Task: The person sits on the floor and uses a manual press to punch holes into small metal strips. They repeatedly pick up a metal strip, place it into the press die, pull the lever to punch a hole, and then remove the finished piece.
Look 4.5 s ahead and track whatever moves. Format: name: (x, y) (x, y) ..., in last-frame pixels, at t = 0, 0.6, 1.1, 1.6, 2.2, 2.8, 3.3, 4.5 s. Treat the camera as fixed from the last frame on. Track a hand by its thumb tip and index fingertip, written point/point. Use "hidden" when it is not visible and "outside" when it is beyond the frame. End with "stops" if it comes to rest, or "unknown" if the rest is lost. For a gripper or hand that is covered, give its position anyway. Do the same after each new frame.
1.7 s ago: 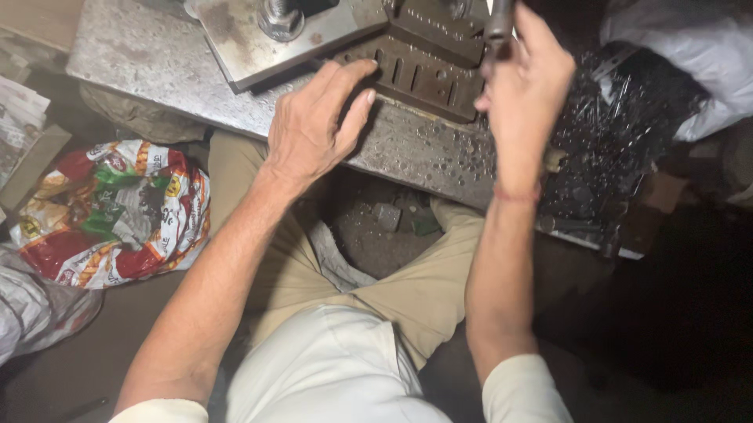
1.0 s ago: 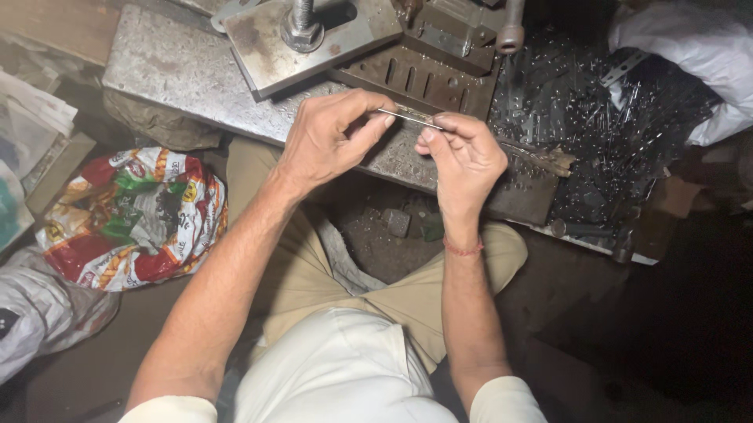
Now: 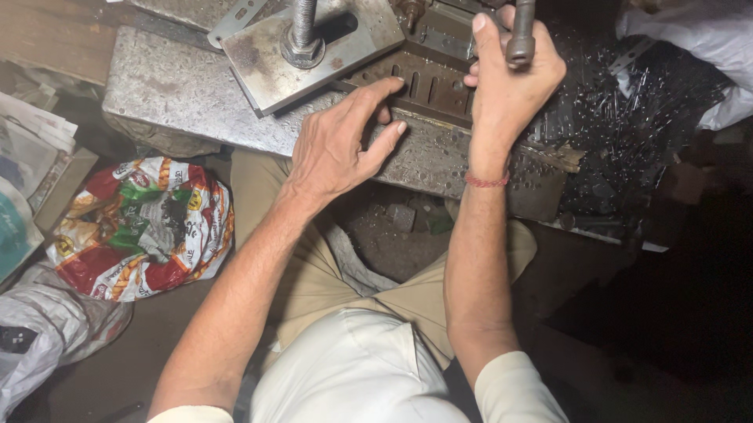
small metal strip with holes: (473, 47) hidden hidden hidden (132, 236) hidden hidden hidden
small metal strip with holes: hidden hidden hidden hidden (558, 82) (452, 192) (544, 67) (424, 117)
left hand: (400, 129)/(397, 80) (397, 128)/(396, 86) (419, 93)/(444, 60) (433, 104)/(442, 97) (139, 236)/(130, 232) (442, 193)/(443, 164) (398, 112)/(395, 80) (402, 120)/(398, 101)
right hand: (483, 19)/(497, 15) (471, 14)/(499, 27) (519, 185)/(530, 186) (517, 100)/(535, 94) (564, 82)/(558, 84) (438, 212)/(463, 199) (525, 103)/(539, 78) (439, 129)/(454, 112)

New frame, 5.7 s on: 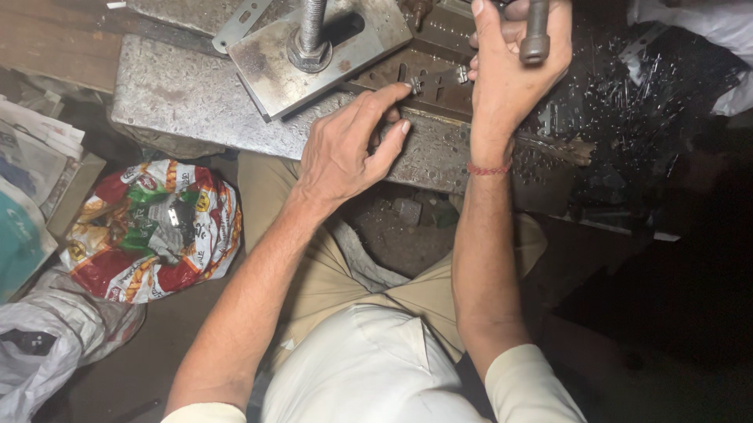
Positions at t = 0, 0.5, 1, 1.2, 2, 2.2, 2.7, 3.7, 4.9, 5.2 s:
small metal strip with holes: (485, 9) (434, 89) (388, 161) (371, 188) hidden hidden hidden hidden hidden hidden
small metal strip with holes: hidden hidden hidden hidden (533, 124) (482, 164) (449, 205) (522, 68) (465, 22) (480, 26)
left hand: (403, 126)/(402, 86) (405, 111)/(408, 84) (434, 138)/(448, 123) (355, 206)/(356, 198) (186, 231)/(170, 218) (307, 217)/(303, 190) (456, 215)/(461, 175) (388, 133)/(375, 76) (410, 133)/(404, 88) (409, 135)/(406, 91)
right hand: outside/(510, 5) (512, 114)/(536, 125) (548, 130)/(561, 120) (515, 104)/(533, 93) (542, 147)/(535, 147) (497, 182)/(490, 184) (477, 209)/(454, 204) (514, 87)/(514, 64) (493, 38)/(506, 46) (483, 29)/(493, 29)

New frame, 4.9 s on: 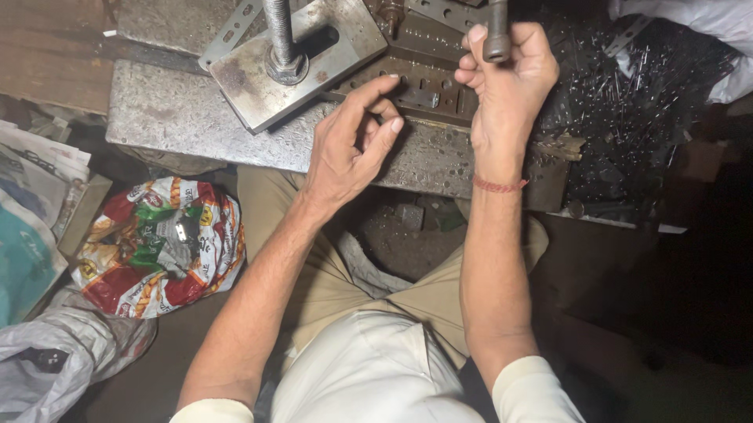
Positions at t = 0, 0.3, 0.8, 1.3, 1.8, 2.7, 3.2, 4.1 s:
small metal strip with holes: (447, 14) (462, 17) (422, 84) (384, 146) (350, 203) hidden hidden hidden
small metal strip with holes: hidden hidden hidden hidden hidden (573, 108) (436, 205) (456, 63)
thin metal rod: hidden hidden (430, 13) (510, 132) hidden hidden hidden hidden
left hand: (397, 124)/(388, 79) (396, 126)/(391, 82) (394, 127)/(390, 82) (395, 124)/(415, 89) (334, 223)/(341, 208) (175, 236)/(139, 228) (436, 206)/(436, 184) (371, 125)/(361, 92)
right hand: (475, 27)/(490, 35) (465, 19)/(475, 18) (443, 9)/(456, 22) (521, 135)/(528, 142) (513, 104)/(531, 101) (566, 142)/(578, 141) (439, 227)/(445, 207) (473, 94)/(471, 69)

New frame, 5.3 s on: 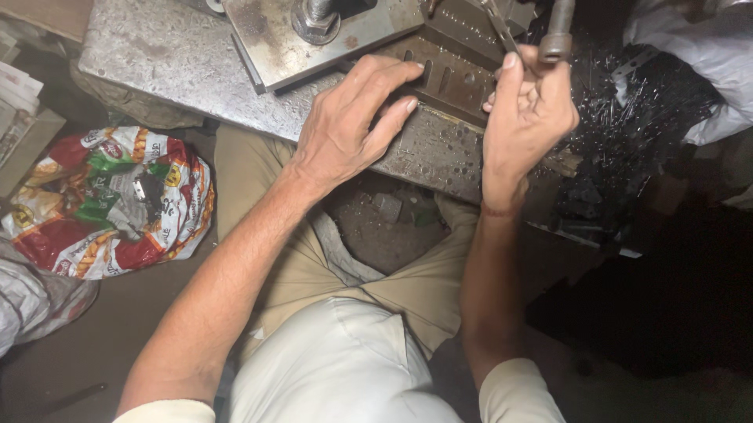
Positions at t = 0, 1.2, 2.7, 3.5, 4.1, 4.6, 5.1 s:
small metal strip with holes: (499, 26) (501, 24) hidden (417, 155) (263, 189) hidden hidden
small metal strip with holes: hidden hidden hidden hidden hidden (398, 220) (387, 236)
left hand: (412, 104)/(414, 69) (422, 121)/(428, 82) (424, 109)/(434, 85) (404, 197)/(422, 170) (245, 192)/(242, 170) (157, 196)/(127, 175) (391, 235)/(395, 214)
right hand: (516, 59)/(517, 50) (520, 43)/(532, 51) (500, 117)/(505, 125) (575, 86)/(583, 58) (595, 94)/(596, 85) (404, 242)/(403, 230) (391, 250)/(394, 234)

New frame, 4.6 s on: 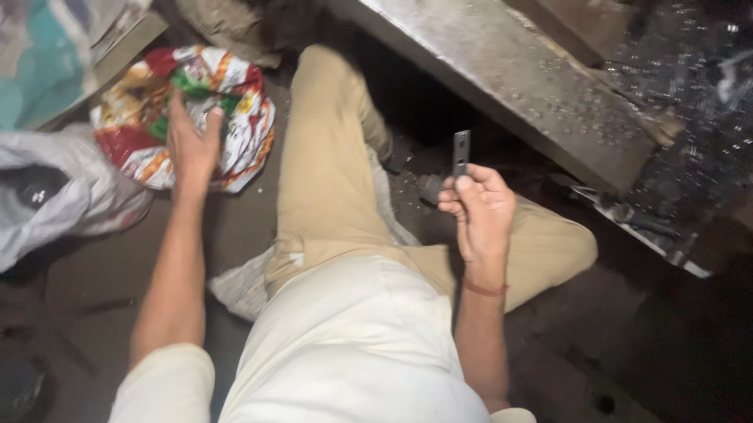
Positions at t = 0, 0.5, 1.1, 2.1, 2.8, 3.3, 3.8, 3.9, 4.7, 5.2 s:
small metal strip with holes: (461, 155) (453, 153) hidden outside (553, 8) outside hidden hidden hidden hidden
small metal strip with holes: hidden hidden hidden hidden hidden outside outside outside (480, 13) (299, 81)
thin metal rod: hidden hidden hidden hidden hidden hidden outside outside (608, 104) hidden
left hand: (239, 106)/(219, 81) (461, 142)/(467, 124) (475, 18)/outside (489, 2)/outside (501, 10)/outside (492, 22)/outside (493, 17)/outside (491, 13)/outside (488, 35)/outside (201, 118)/(188, 102)
right hand: (464, 177)/(464, 167) (453, 174)/(458, 161) outside outside (575, 31)/(596, 22) outside outside outside (622, 114)/(627, 118) (627, 89)/(637, 80)

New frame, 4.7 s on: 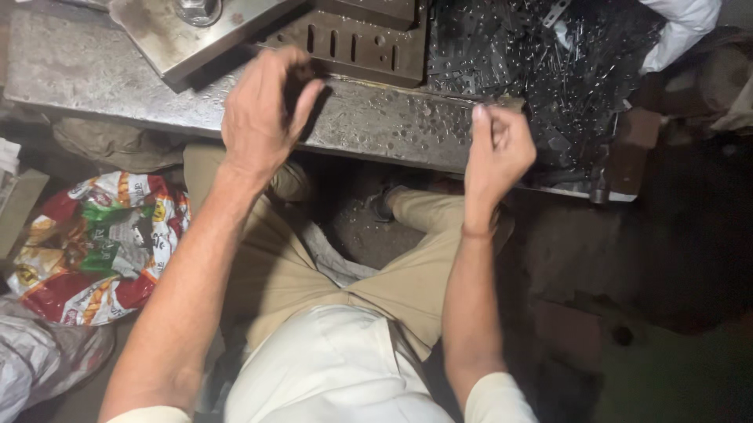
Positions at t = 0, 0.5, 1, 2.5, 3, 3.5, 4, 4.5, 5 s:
small metal strip with holes: (301, 73) (182, 170) (117, 223) hidden hidden hidden hidden hidden hidden
small metal strip with holes: hidden hidden (406, 166) outside outside outside (413, 3) outside outside
left hand: (321, 86)/(303, 60) (99, 239)/(80, 227) (131, 218)/(94, 206) (308, 51)/(300, 44) (305, 50)/(296, 44) (302, 58)/(297, 56) (300, 61)/(293, 34) (303, 61)/(296, 39) (307, 65)/(297, 40)
right hand: (479, 107)/(485, 108) (480, 79)/(484, 68) (410, 187)/(412, 177) outside outside outside (431, 25)/(435, 18) outside outside

